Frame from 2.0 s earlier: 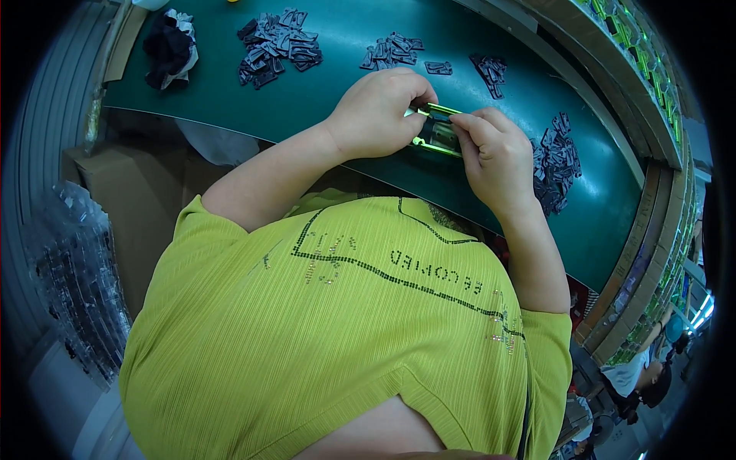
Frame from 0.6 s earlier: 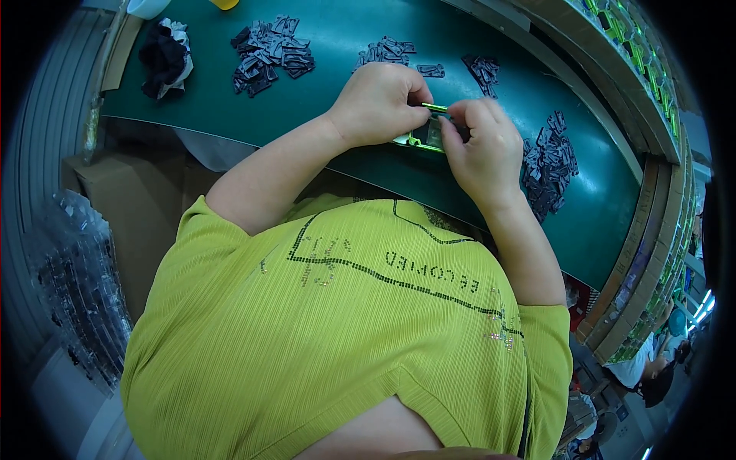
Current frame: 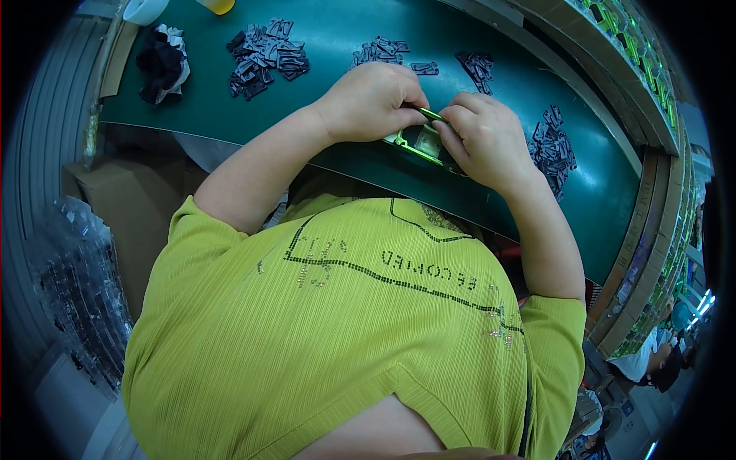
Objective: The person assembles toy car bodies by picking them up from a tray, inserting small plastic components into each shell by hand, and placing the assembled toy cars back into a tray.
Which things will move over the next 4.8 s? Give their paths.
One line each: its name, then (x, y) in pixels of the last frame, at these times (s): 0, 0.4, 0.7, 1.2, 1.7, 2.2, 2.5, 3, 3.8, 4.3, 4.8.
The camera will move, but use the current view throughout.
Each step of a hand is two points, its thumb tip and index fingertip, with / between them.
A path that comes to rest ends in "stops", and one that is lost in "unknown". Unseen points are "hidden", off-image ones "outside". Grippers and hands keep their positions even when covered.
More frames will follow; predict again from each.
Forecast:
green toy car shell: (427, 139) (428, 144) (430, 150) (448, 148) (436, 127) (433, 130) stops
small black plastic door panel: (424, 68) (424, 68) (424, 68) (426, 60) (466, 123) (421, 139) (420, 138) (422, 140) hidden hidden hidden
left hand: (416, 118)/(417, 106) (419, 118)/(421, 111) (424, 135)/(427, 121) (414, 160)/(435, 114) (409, 142)/(429, 97) (411, 140)/(433, 101) (411, 140)/(433, 101) (412, 141)/(435, 101) (412, 147)/(412, 138) (417, 155)/(417, 147) (416, 153)/(416, 146)
right hand: (440, 127)/(450, 123) (445, 131)/(455, 128) (446, 139)/(454, 133) (429, 65)/(428, 57) (469, 125)/(468, 112) (442, 147)/(438, 139) (447, 149)/(439, 141) (449, 151)/(440, 141) (440, 157)/(440, 150) (439, 157)/(446, 154) (443, 152)/(444, 150)

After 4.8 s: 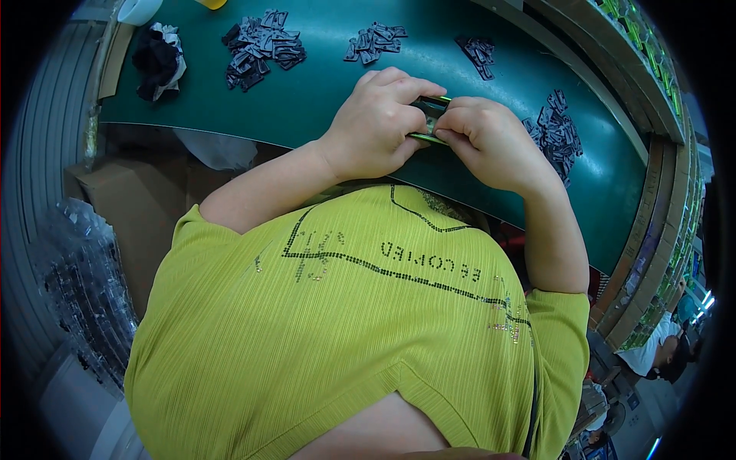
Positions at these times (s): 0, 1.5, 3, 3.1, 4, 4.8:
green toy car shell: (431, 120) (464, 142) (459, 72) (459, 71) (462, 66) (472, 77)
left hand: (418, 140)/(417, 133) (479, 84)/(472, 98) (443, 31)/(436, 33) (446, 33)/(437, 33) (433, 22)/(424, 21) (441, 24)/(430, 24)
right hand: (445, 138)/(446, 136) (485, 100)/(486, 93) (471, 100)/(476, 86) (470, 99)/(475, 85) (464, 97)/(459, 87) (466, 98)/(468, 126)

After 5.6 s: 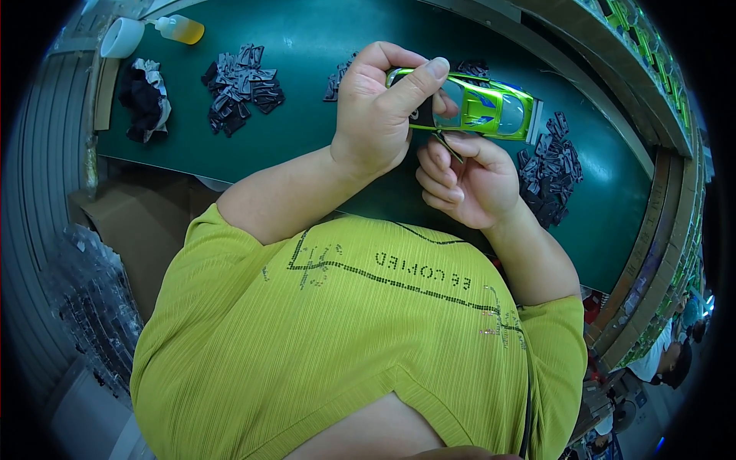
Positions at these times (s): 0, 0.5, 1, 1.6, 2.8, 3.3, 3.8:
green toy car shell: (466, 105) (457, 94) (453, 120) (461, 114) hidden hidden hidden
left hand: (435, 67)/(422, 64) (413, 52)/(417, 56) (442, 78)/(442, 79) (416, 68)/(425, 49) (421, 96)/(423, 77) (445, 102)/(437, 52) (427, 182)/(439, 141)
right hand: (453, 128)/(451, 167) (456, 152)/(490, 152) (449, 146)/(467, 89) (546, 138)/(523, 113) unknown

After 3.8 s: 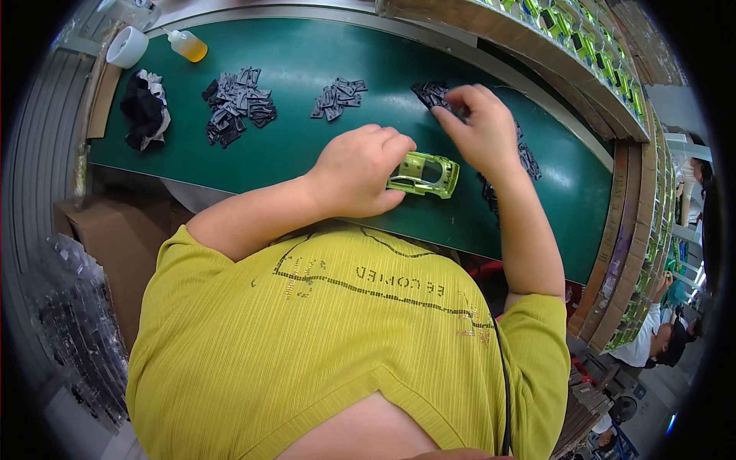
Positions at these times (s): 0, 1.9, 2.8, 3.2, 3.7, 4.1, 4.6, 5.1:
green toy car shell: (414, 174) (401, 153) (409, 158) (410, 163) (416, 170) (416, 171) (415, 156) (413, 154)
small black plastic door panel: (453, 109) (408, 140) (411, 139) hidden hidden hidden hidden hidden
small black plastic door panel: hidden hidden hidden hidden hidden (350, 84) (420, 157) (403, 161)
left hand: (401, 189)/(410, 151) (395, 142)/(396, 131) (402, 139)/(403, 129) (402, 141)/(402, 135) (408, 174)/(417, 142) (397, 179)/(421, 146) (396, 164)/(428, 128) (396, 164)/(423, 130)
right hand: (440, 109)/(450, 101) (425, 148)/(426, 145) (429, 146)/(435, 142) (425, 149)/(434, 148) (412, 102)/(417, 102) (355, 91)/(364, 81) (437, 164)/(437, 157) (427, 170)/(422, 165)

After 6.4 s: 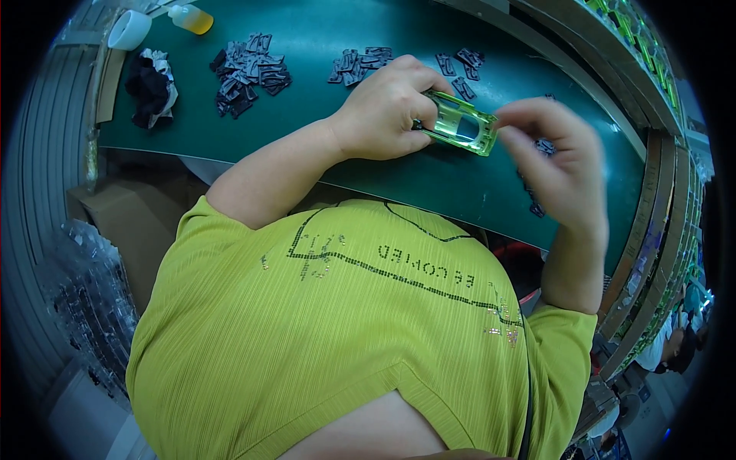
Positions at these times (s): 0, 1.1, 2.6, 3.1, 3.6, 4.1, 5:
green toy car shell: (452, 121) (450, 129) (463, 158) (460, 159) (461, 162) (460, 91) (457, 77)
left hand: (425, 134)/(426, 127) (434, 146)/(441, 134) (468, 94)/(472, 97) (454, 86)/(466, 89) (457, 93)/(465, 95) (440, 56)/(436, 56) (427, 38)/(417, 48)
right hand: (505, 133)/(503, 115) (458, 156)/(460, 149) (488, 124)/(487, 118) (480, 125)/(478, 112) (475, 124)/(476, 116) (507, 115)/(517, 108) (440, 120)/(451, 112)

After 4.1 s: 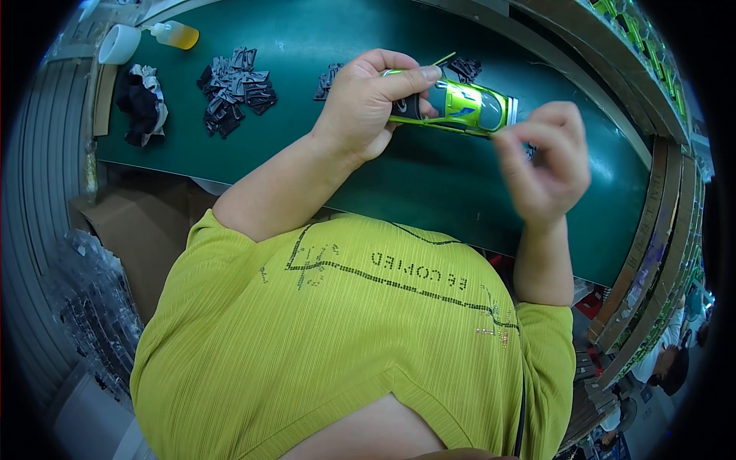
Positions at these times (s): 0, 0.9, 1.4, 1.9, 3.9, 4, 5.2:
green toy car shell: (451, 105) (447, 90) (444, 93) (454, 94) hidden hidden hidden
left hand: (428, 67)/(425, 67) (413, 48)/(404, 60) (416, 57)/(402, 67) (415, 57)/(389, 59) (421, 62)/(413, 44) (420, 61)/(412, 44) (430, 92)/outside
right hand: (500, 131)/(511, 124) (430, 136)/(440, 128) (431, 136)/(435, 127) (451, 128)/(428, 132) unknown

